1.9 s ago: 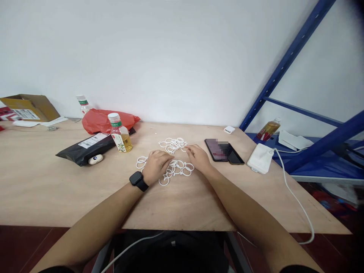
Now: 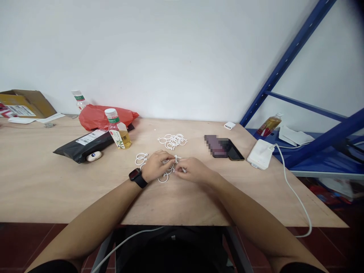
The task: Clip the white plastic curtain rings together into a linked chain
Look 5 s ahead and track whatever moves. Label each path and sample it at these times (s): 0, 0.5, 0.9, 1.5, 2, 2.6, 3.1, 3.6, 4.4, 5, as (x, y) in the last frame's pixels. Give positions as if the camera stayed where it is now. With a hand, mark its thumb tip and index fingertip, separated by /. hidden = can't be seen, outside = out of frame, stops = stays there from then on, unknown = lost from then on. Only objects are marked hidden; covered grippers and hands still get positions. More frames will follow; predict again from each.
white plastic curtain ring: (179, 170) (175, 160) (174, 160) (193, 165) (193, 165) (193, 165) hidden hidden hidden hidden
white plastic curtain ring: hidden hidden hidden hidden (183, 143) (188, 139) (174, 148) (179, 145) (173, 157) (173, 158)
left hand: (175, 160)/(176, 161) (174, 159)/(175, 159) (175, 159)/(174, 161) (173, 158)/(173, 158) (172, 157)/(172, 153) (173, 158)/(173, 155) (172, 153)/(172, 155) (164, 149)/(164, 144) (172, 155)/(173, 155) (172, 156)/(173, 157)
right hand: (177, 172)/(176, 175) (175, 160)/(173, 157) (175, 158)/(174, 158) (190, 143)/(186, 138) (188, 145)/(186, 144) (191, 139)/(192, 138) (179, 147)/(179, 145) (183, 144)/(183, 143) (173, 156)/(172, 153) (173, 156)/(173, 155)

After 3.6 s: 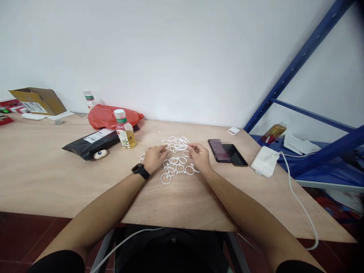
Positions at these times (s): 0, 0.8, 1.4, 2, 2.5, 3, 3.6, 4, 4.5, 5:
white plastic curtain ring: (183, 148) (177, 159) (177, 160) (177, 162) hidden hidden hidden hidden hidden hidden
white plastic curtain ring: hidden hidden hidden hidden hidden (167, 152) (177, 154) (177, 157) hidden hidden
left hand: (168, 151)/(169, 146) (177, 157)/(177, 158) (176, 158)/(177, 159) (176, 158)/(176, 160) (171, 154)/(172, 152) (166, 155)/(168, 153) (176, 157)/(179, 150) (177, 158)/(179, 156) stops
right hand: (188, 147)/(187, 145) (177, 158)/(176, 155) (177, 158)/(177, 157) (178, 158)/(177, 158) (180, 156)/(178, 156) (179, 157)/(177, 155) (181, 155)/(177, 153) (179, 156)/(176, 157) (191, 147)/(187, 146) (190, 150)/(189, 148)

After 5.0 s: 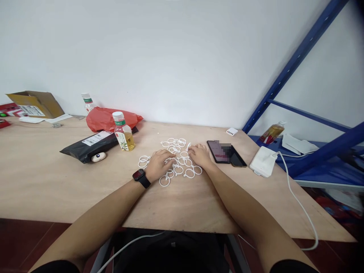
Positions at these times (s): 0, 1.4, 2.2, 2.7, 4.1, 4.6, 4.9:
white plastic curtain ring: (189, 147) (174, 159) hidden hidden hidden hidden hidden
white plastic curtain ring: hidden hidden hidden hidden (185, 146) (182, 146) (176, 150)
right hand: (189, 151)/(188, 149) (174, 165)/(176, 160) (185, 150)/(181, 148) (184, 156)/(182, 156) (189, 147)/(187, 144) (189, 147)/(188, 144) (182, 150)/(182, 149)

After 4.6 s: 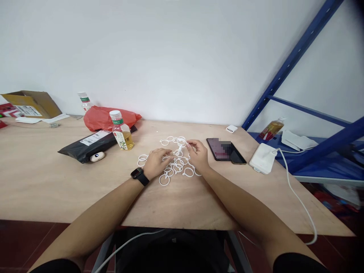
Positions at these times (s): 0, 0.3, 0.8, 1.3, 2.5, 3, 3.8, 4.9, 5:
white plastic curtain ring: (181, 144) (176, 148) (173, 152) (172, 153) (176, 150) (175, 155) (173, 153) hidden hidden
white plastic curtain ring: hidden hidden (174, 159) (166, 151) (165, 145) stops
left hand: (173, 157)/(172, 152) (174, 158)/(174, 152) (172, 155)/(176, 153) (166, 148)/(168, 151) (163, 152)/(166, 144) (176, 159)/(176, 150) (174, 156)/(174, 155) (163, 152)/(163, 149) (163, 153)/(163, 152)
right hand: (188, 145)/(187, 142) (181, 149)/(182, 147) (180, 151)/(178, 150) (181, 155)/(174, 158) (182, 151)/(178, 148) (178, 153)/(177, 153) (177, 155)/(173, 154) (183, 154)/(176, 155) (183, 154)/(176, 155)

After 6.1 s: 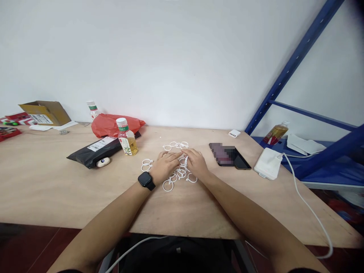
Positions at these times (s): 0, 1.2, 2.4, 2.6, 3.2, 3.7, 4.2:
white plastic curtain ring: hidden hidden hidden (168, 152) (170, 151) (180, 159) (178, 164)
left hand: (180, 165)/(180, 165) (179, 162)/(180, 160) (178, 160)/(180, 152) (170, 156)/(170, 153) (171, 157)/(171, 151) (179, 165)/(181, 158) (179, 164)/(180, 165)
right hand: (189, 157)/(180, 150) (183, 158)/(181, 150) (182, 158)/(180, 158) (185, 157)/(183, 157) (184, 157)/(183, 155) (183, 158)/(180, 157) (181, 162)/(178, 162)

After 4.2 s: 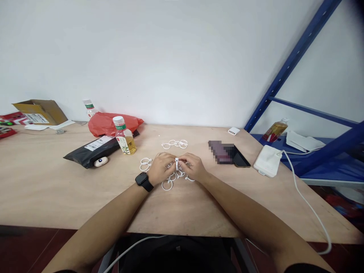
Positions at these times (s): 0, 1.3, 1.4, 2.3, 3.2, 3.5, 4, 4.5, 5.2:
white plastic curtain ring: (177, 163) (202, 175) (202, 175) hidden hidden hidden hidden hidden hidden
white plastic curtain ring: (184, 143) (184, 143) (184, 142) (178, 160) (180, 160) (180, 161) (179, 161) (181, 159) (201, 175)
right hand: (179, 161)/(177, 161) (190, 145)/(184, 141) (188, 145)/(184, 144) (181, 163)/(178, 159) (181, 162)/(179, 161) (180, 163)/(179, 163) (181, 162)/(180, 163) (183, 160)/(180, 160) (180, 144)/(179, 141)

